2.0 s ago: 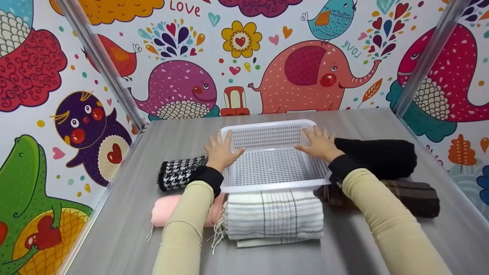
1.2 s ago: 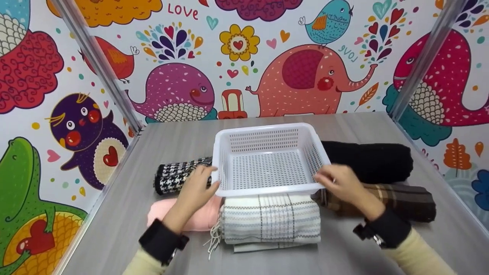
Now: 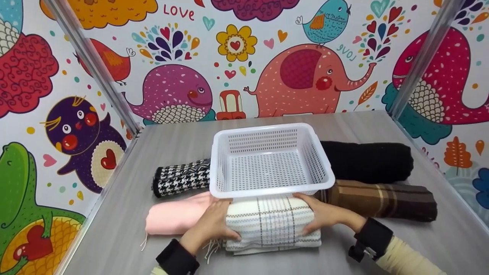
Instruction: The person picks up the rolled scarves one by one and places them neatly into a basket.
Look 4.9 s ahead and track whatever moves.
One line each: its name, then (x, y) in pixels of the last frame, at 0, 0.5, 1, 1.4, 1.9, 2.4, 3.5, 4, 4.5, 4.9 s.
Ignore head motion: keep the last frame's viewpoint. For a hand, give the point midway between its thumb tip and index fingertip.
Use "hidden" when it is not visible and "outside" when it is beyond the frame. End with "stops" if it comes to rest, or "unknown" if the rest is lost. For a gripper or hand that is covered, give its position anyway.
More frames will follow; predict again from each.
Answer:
white plaid rolled scarf: (272, 224) (271, 225) (271, 226) (272, 226) (275, 218) (273, 166) (267, 150) (267, 156) stops
left hand: (238, 222) (235, 230) (235, 233) (237, 232) (237, 227) (229, 176) (239, 148) unknown
right hand: (297, 216) (300, 221) (301, 220) (302, 221) (311, 212) (312, 164) (295, 136) (291, 144) unknown

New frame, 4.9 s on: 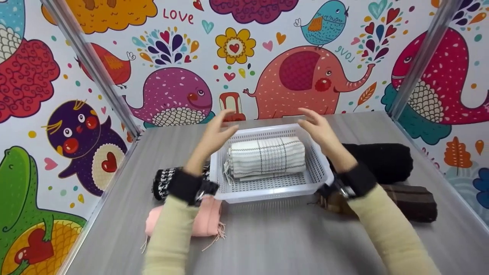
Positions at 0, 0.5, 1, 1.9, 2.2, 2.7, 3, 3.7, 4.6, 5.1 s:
pink rolled scarf: (187, 218) (187, 218) (186, 219) (220, 227) (250, 228) (281, 226) (279, 229) (275, 235) (275, 168) (268, 166)
left hand: (236, 124) (187, 199) (183, 221) (221, 230) (247, 233) (274, 232) (267, 234) (257, 240) (252, 168) (248, 169)
right hand: (299, 121) (305, 208) (306, 224) (302, 217) (295, 218) (291, 230) (293, 235) (295, 238) (297, 166) (286, 163)

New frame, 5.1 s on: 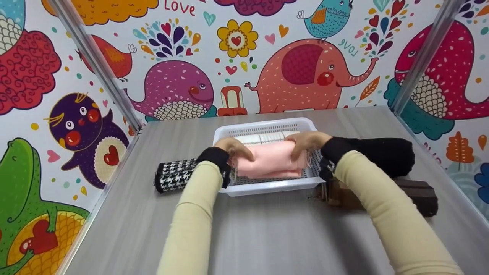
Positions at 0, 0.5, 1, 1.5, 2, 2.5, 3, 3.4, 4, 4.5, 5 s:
pink rolled scarf: (270, 160) (271, 171) stops
black and white houndstooth rolled scarf: (183, 174) (183, 174) (183, 174) (183, 174) (183, 174) (187, 171) (187, 172) (188, 172) (188, 204) (224, 217) (267, 215)
right hand: (288, 157) (289, 170) (291, 175) (285, 129) (293, 187) (297, 210) (299, 207) (299, 208) (300, 211) (290, 213) (281, 221)

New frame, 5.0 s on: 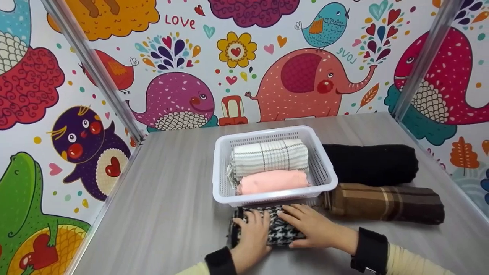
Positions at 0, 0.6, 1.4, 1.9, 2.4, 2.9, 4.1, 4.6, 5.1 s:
black and white houndstooth rolled scarf: (270, 226) (274, 225) (281, 228) (277, 165) (275, 160) (274, 171) stops
left hand: (267, 233) (256, 234) (251, 229) (248, 169) (251, 168) (255, 171) (264, 160) (278, 224) (269, 236)
right hand: (284, 231) (297, 229) (304, 226) (301, 166) (292, 160) (282, 169) (333, 161) (372, 203) (370, 209)

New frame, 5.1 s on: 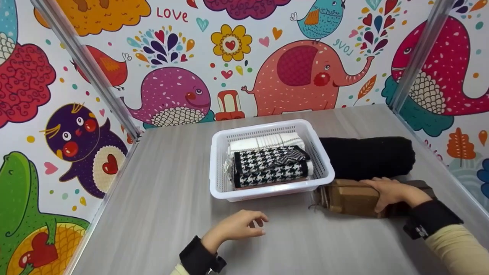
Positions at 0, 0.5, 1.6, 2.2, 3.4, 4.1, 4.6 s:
brown plaid rolled scarf: (376, 198) (344, 214) (278, 233) (277, 235) (280, 208) (268, 127) (266, 135)
left hand: (266, 231) (268, 225) (252, 242) (250, 244) (243, 216) (239, 134) (240, 144)
right hand: (367, 202) (334, 217) (288, 230) (305, 228) (310, 201) (294, 125) (282, 136)

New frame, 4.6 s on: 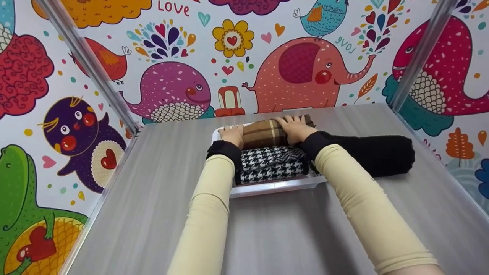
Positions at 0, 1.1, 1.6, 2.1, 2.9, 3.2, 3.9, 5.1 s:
black rolled scarf: (369, 155) (369, 155) (369, 155) (366, 158) (369, 177) (362, 190) (340, 226) (282, 236)
left hand: (241, 141) (243, 143) (236, 144) (195, 173) (193, 205) (195, 221) (210, 223) (240, 239)
right hand: (283, 133) (285, 138) (329, 127) (350, 155) (361, 177) unknown

